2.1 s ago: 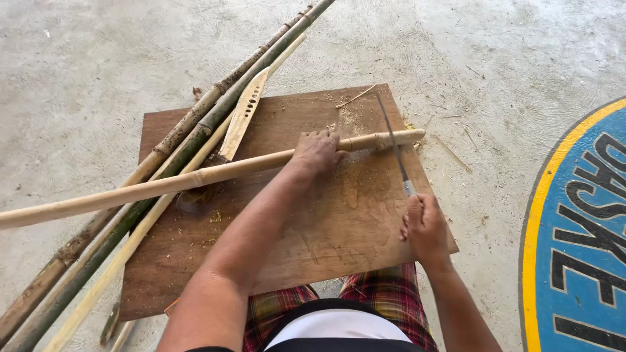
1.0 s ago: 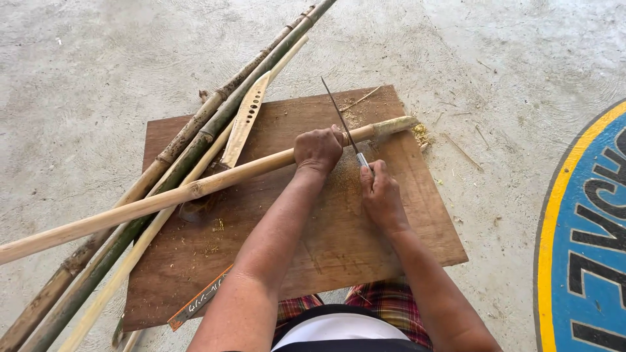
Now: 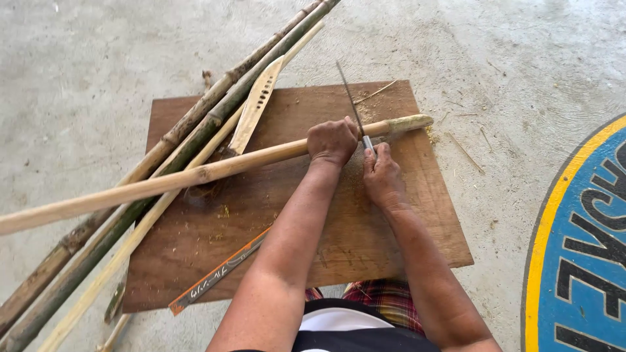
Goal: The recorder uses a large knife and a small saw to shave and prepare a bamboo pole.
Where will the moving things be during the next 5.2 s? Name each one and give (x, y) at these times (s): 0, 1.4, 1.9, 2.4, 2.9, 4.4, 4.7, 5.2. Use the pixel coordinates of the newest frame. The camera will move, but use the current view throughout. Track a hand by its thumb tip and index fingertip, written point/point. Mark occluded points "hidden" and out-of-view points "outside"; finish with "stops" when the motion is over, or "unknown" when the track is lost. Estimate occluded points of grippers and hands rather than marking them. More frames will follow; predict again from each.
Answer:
small hand saw with gray handle: (363, 132) (362, 133) (383, 193) (369, 135) (363, 135) (361, 128) (362, 129) (366, 134)
right hand: (368, 149)/(374, 154) (370, 148)/(375, 156) (396, 230)/(389, 228) (379, 153)/(374, 158) (370, 152)/(368, 157) (370, 139)/(368, 145) (371, 142)/(370, 147) (374, 150)/(370, 154)

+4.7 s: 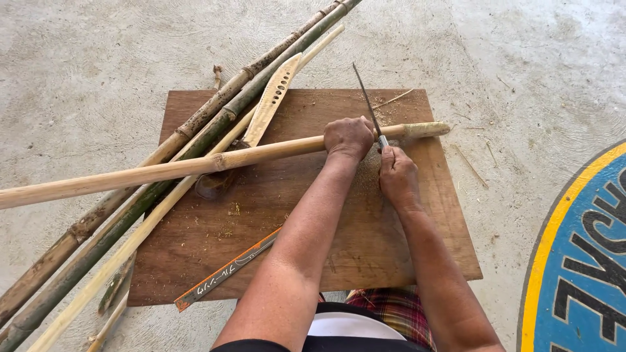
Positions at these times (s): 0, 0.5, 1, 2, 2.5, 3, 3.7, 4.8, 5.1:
small hand saw with gray handle: (379, 131) (382, 136) (444, 240) (383, 136) (395, 173) (408, 137) (384, 141) (388, 149) (391, 164)
left hand: (365, 116)/(359, 138) (367, 114)/(359, 141) (371, 112)/(360, 136) (374, 119)/(358, 136) (367, 124)/(358, 134) (373, 130)/(368, 141) (373, 126)/(360, 150) (365, 120)/(358, 129) (369, 121)/(362, 129)
right hand: (387, 145)/(384, 150) (389, 153)/(383, 158) (462, 285)/(438, 276) (393, 154)/(390, 156) (406, 200)/(396, 199) (417, 165)/(406, 164) (391, 156)/(388, 161) (395, 172)/(390, 172) (400, 195)/(393, 197)

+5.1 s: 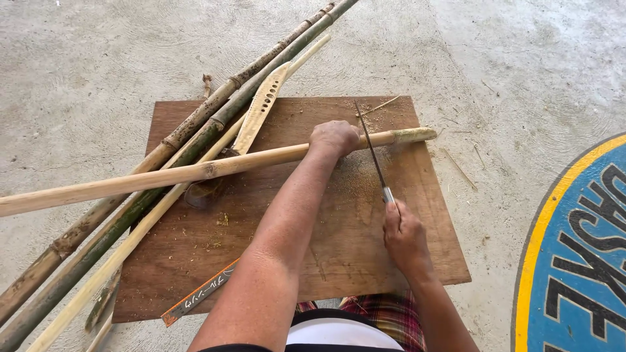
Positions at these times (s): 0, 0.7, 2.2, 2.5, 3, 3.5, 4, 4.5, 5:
small hand saw with gray handle: (380, 175) (376, 148) (411, 191) (402, 191) (400, 191) (399, 190) (398, 189) (378, 165) (376, 167)
left hand: (358, 134)/(352, 141) (357, 129)/(344, 149) (355, 134)/(342, 155) (356, 133)/(342, 154) (356, 133)/(341, 156) (357, 133)/(342, 153) (356, 131)/(342, 152) (355, 134)/(345, 156) (351, 133)/(341, 149)
right hand: (391, 205)/(384, 207) (386, 166)/(383, 168) (411, 230)/(403, 234) (403, 231)/(399, 213) (400, 231)/(396, 214) (400, 230)/(398, 214) (401, 229)/(396, 212) (392, 198)/(391, 176) (380, 192)/(388, 175)

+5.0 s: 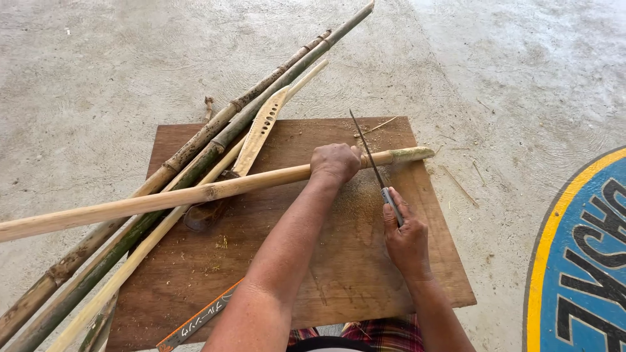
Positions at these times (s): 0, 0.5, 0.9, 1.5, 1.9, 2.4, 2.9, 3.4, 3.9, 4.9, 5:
small hand saw with gray handle: (380, 180) (377, 195) (366, 162) (365, 166) (369, 170) (366, 170) (363, 166) (360, 168) (367, 181) (384, 202) (384, 214)
right hand: (386, 204)/(393, 187) (383, 226)/(388, 203) (368, 182)/(372, 164) (368, 185)/(376, 162) (373, 191)/(379, 169) (370, 186)/(375, 165) (366, 184)/(372, 164) (362, 183)/(368, 164) (371, 203)/(377, 181) (389, 236)/(395, 212) (391, 247)/(398, 220)

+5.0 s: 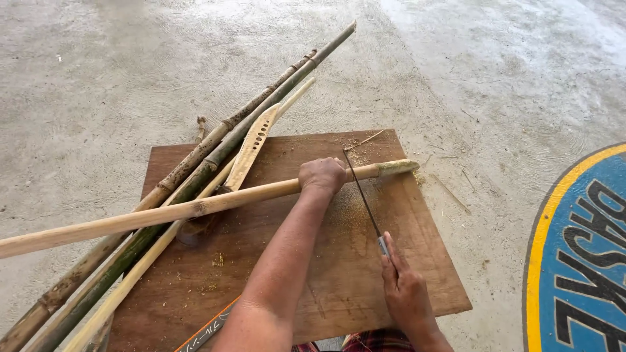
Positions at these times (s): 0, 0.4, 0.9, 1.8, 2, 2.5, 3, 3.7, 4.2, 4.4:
pale shaved bamboo pole: (225, 201) (223, 196) (221, 204) (218, 200) (220, 204) (219, 205) (221, 206) (220, 214) (217, 211) (215, 208)
small hand saw with gray handle: (375, 224) (361, 190) (363, 194) (362, 199) (349, 171) (406, 212) (380, 228) (395, 204) (355, 191) (350, 185)
left hand: (337, 160)/(335, 172) (336, 159)/(334, 175) (334, 154)/(329, 179) (336, 156)/(330, 177) (335, 160)/(330, 179) (349, 177)/(335, 180) (344, 170)/(334, 191) (338, 169)/(330, 184) (341, 175)/(332, 190) (341, 174)/(332, 193)
right hand: (383, 256)/(388, 230) (364, 211)/(369, 188) (368, 214)/(371, 192) (367, 225)/(371, 202) (352, 184)/(356, 166) (417, 247)/(421, 224) (392, 260)/(394, 236) (410, 241)/(412, 214) (362, 206)/(363, 188) (357, 200)/(363, 192)

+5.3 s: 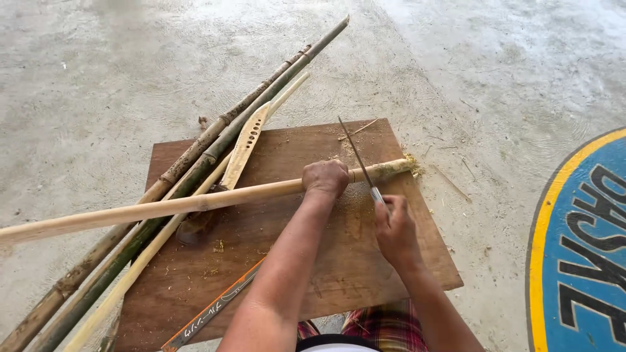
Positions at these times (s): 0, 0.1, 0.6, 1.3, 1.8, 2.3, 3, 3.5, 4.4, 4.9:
pale shaved bamboo pole: (228, 198) (227, 196) (230, 196) (235, 191) (239, 190) (244, 185) (264, 177) (246, 212) (291, 229) (289, 227)
small hand saw with gray handle: (370, 182) (363, 171) (357, 174) (426, 239) (445, 279) (373, 235) stops
left hand: (342, 162)/(337, 176) (341, 164)/(335, 175) (342, 158)/(334, 180) (350, 155)/(343, 175) (349, 180)/(347, 167) (364, 190)/(358, 184) (320, 187)/(300, 180) (312, 201)/(301, 201) (241, 247)/(229, 234) (241, 247)/(224, 238)
right hand: (380, 202)/(384, 201) (370, 190)/(376, 190) (363, 188)/(369, 189) (442, 278)/(443, 275) (494, 313)/(495, 313) (394, 185)/(408, 154) (400, 192)/(416, 182) (399, 189)/(417, 180) (439, 174)/(448, 199) (444, 177)/(446, 194)

